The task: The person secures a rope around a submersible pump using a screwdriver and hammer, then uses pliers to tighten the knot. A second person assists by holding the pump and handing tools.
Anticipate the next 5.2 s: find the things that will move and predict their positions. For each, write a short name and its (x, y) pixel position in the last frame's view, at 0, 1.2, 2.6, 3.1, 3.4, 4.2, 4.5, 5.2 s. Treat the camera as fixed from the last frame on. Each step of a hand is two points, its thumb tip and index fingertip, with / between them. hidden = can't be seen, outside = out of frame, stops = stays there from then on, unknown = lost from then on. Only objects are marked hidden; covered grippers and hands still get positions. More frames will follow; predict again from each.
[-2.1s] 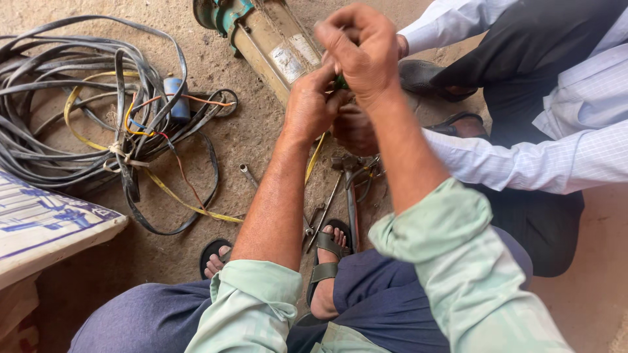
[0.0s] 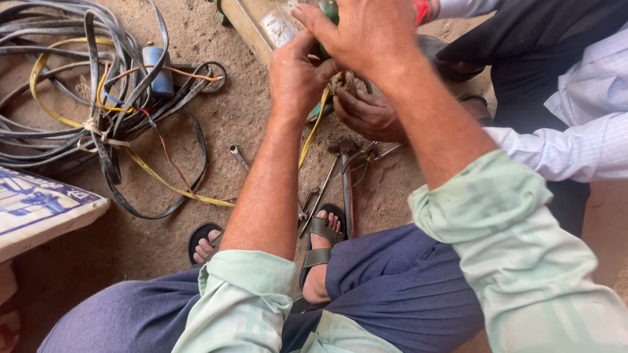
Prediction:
green-handled screwdriver: hidden (352, 42) hidden hidden (338, 53) (332, 48) (329, 46) (338, 50)
left hand: (344, 61)/(333, 44) (352, 72)/(346, 50) (344, 72)/(349, 53) (348, 70)/(343, 51) (346, 71)/(346, 46) (342, 60)/(341, 46) (340, 63)/(341, 43) (347, 68)/(347, 41)

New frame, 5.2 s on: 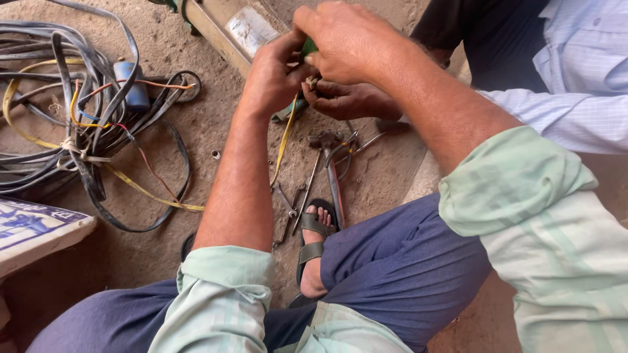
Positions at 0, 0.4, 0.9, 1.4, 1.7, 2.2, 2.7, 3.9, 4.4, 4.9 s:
green-handled screwdriver: (308, 47) (316, 40) (313, 49) (312, 47) (310, 44) (309, 43) (315, 30) hidden hidden hidden
left hand: (320, 64)/(316, 38) (319, 64)/(318, 41) (321, 70)/(317, 44) (319, 68)/(316, 42) (318, 66)/(313, 44) (318, 66)/(314, 42) (318, 62)/(311, 44) (311, 65)/(300, 40) (277, 54)/(271, 33) (276, 52)/(272, 38)
right hand: (310, 60)/(307, 39) (308, 48)/(315, 27) (314, 58)/(313, 35) (310, 52)/(312, 35) (308, 51)/(310, 29) (307, 50)/(308, 29) (294, 36)/(329, 23) (295, 59)/(292, 40) unknown

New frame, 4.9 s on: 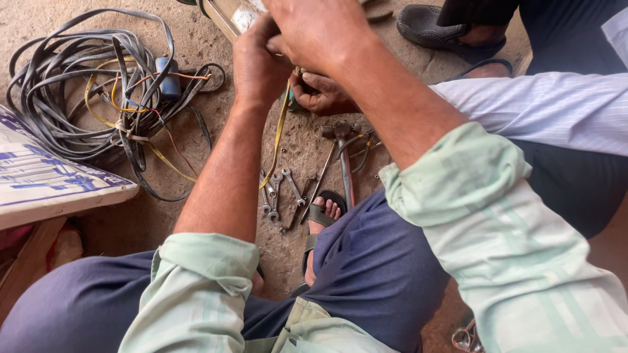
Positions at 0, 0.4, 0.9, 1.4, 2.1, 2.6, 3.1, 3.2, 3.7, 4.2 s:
green-handled screwdriver: hidden (287, 36) (325, 47) (332, 56) (327, 44) (327, 53) (327, 52) (325, 52) (330, 53) (328, 58)
left hand: (296, 42)/(293, 28) (288, 66)/(288, 46) (312, 69)/(315, 66) (311, 150)/(312, 146) (297, 129)/(293, 132) (323, 87)/(318, 79) (329, 94)/(333, 67) (330, 94)/(334, 66) (338, 79)/(348, 51) (342, 72)/(343, 59)
right hand: (273, 43)/(278, 17) (289, 48)/(281, 26) (317, 49)/(328, 32) (327, 55)/(341, 43) (319, 36)/(335, 17) (322, 49)/(337, 30) (319, 52)/(332, 34) (317, 53)/(325, 33) (334, 54)/(324, 34) (333, 57)/(328, 49)

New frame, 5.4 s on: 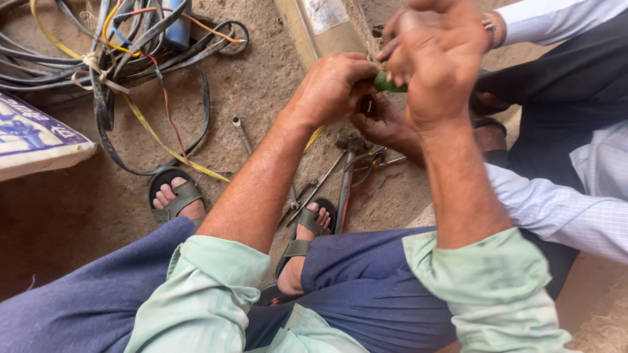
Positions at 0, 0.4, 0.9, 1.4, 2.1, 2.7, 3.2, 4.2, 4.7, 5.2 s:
green-handled screwdriver: (389, 82) (375, 80) hidden hidden (369, 49) hidden hidden (371, 66) hidden hidden
left hand: (369, 89)/(375, 82) (379, 91)/(386, 57) (372, 75)/(369, 49) (369, 68)/(375, 42) (362, 76)/(366, 43) (368, 82)/(373, 48) (379, 81)/(381, 54) (376, 85)/(378, 56) (369, 82)/(375, 60) (376, 84)/(378, 54)
right hand: (403, 29)/(403, 21) (385, 20)/outside (357, 31)/(389, 40) (361, 68)/(390, 44) (356, 59)/(391, 40) (358, 80)/(383, 44) (364, 63)/(379, 46) (364, 73)/(381, 53) (365, 71)/(382, 50) (362, 66)/(387, 50)

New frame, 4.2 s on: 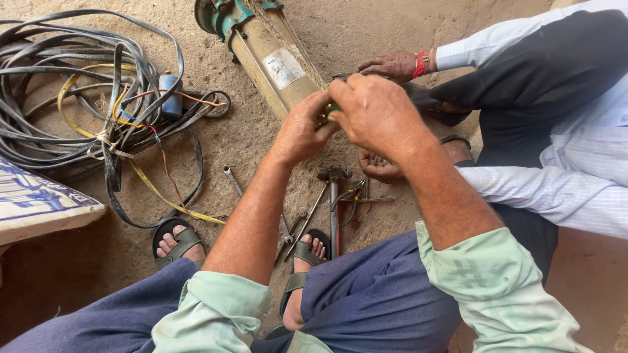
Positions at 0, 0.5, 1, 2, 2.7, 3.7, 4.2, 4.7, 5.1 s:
green-handled screwdriver: (333, 108) hidden hidden (331, 118) (335, 106) (325, 200) (304, 205) (313, 201) (311, 199)
left hand: (343, 123)/(340, 100) (337, 122)/(339, 103) (343, 122)/(339, 99) (333, 122)/(331, 98) (331, 121)/(320, 104) (287, 133)/(281, 132) (273, 132)/(273, 140) (307, 123)/(301, 103) (317, 132)/(310, 107)
right hand: (328, 114)/(339, 96) (328, 112)/(339, 94) (326, 109)/(343, 93) (323, 119)/(326, 97) (319, 116)/(335, 90) (324, 213)/(327, 194) (306, 208)/(310, 192) (313, 201)/(317, 191) (308, 207)/(316, 185)

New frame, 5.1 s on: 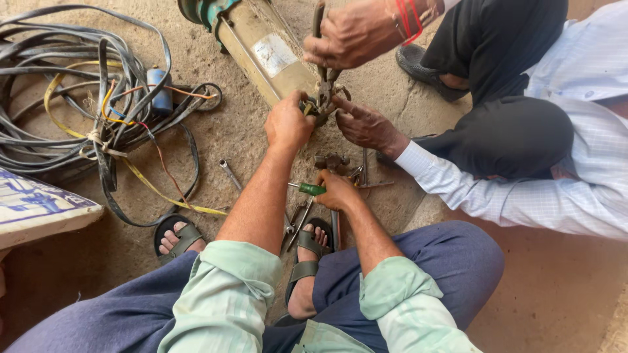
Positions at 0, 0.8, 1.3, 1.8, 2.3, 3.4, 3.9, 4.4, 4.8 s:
green-handled screwdriver: (310, 188) (302, 210) stops
flat yellow cable: (224, 213) (282, 165) (267, 188) (262, 204) (279, 169) (252, 189) (240, 200) (234, 193) (235, 198)
left hand: (312, 120)/(303, 96) (305, 107)/(309, 109) (292, 119)/(297, 132) (278, 158)/(278, 162) (272, 170)/(271, 169) (235, 192)/(233, 190) (229, 202)/(233, 196) (207, 185)/(213, 177) (204, 193)/(206, 177)
right hand: (308, 197)/(314, 175) (305, 143)/(314, 113) (300, 160)/(293, 134) (277, 150)/(276, 154) (262, 148)/(263, 153) (287, 137)/(278, 146) (245, 176)/(239, 192) (266, 163)/(259, 188) (260, 166)/(254, 186)

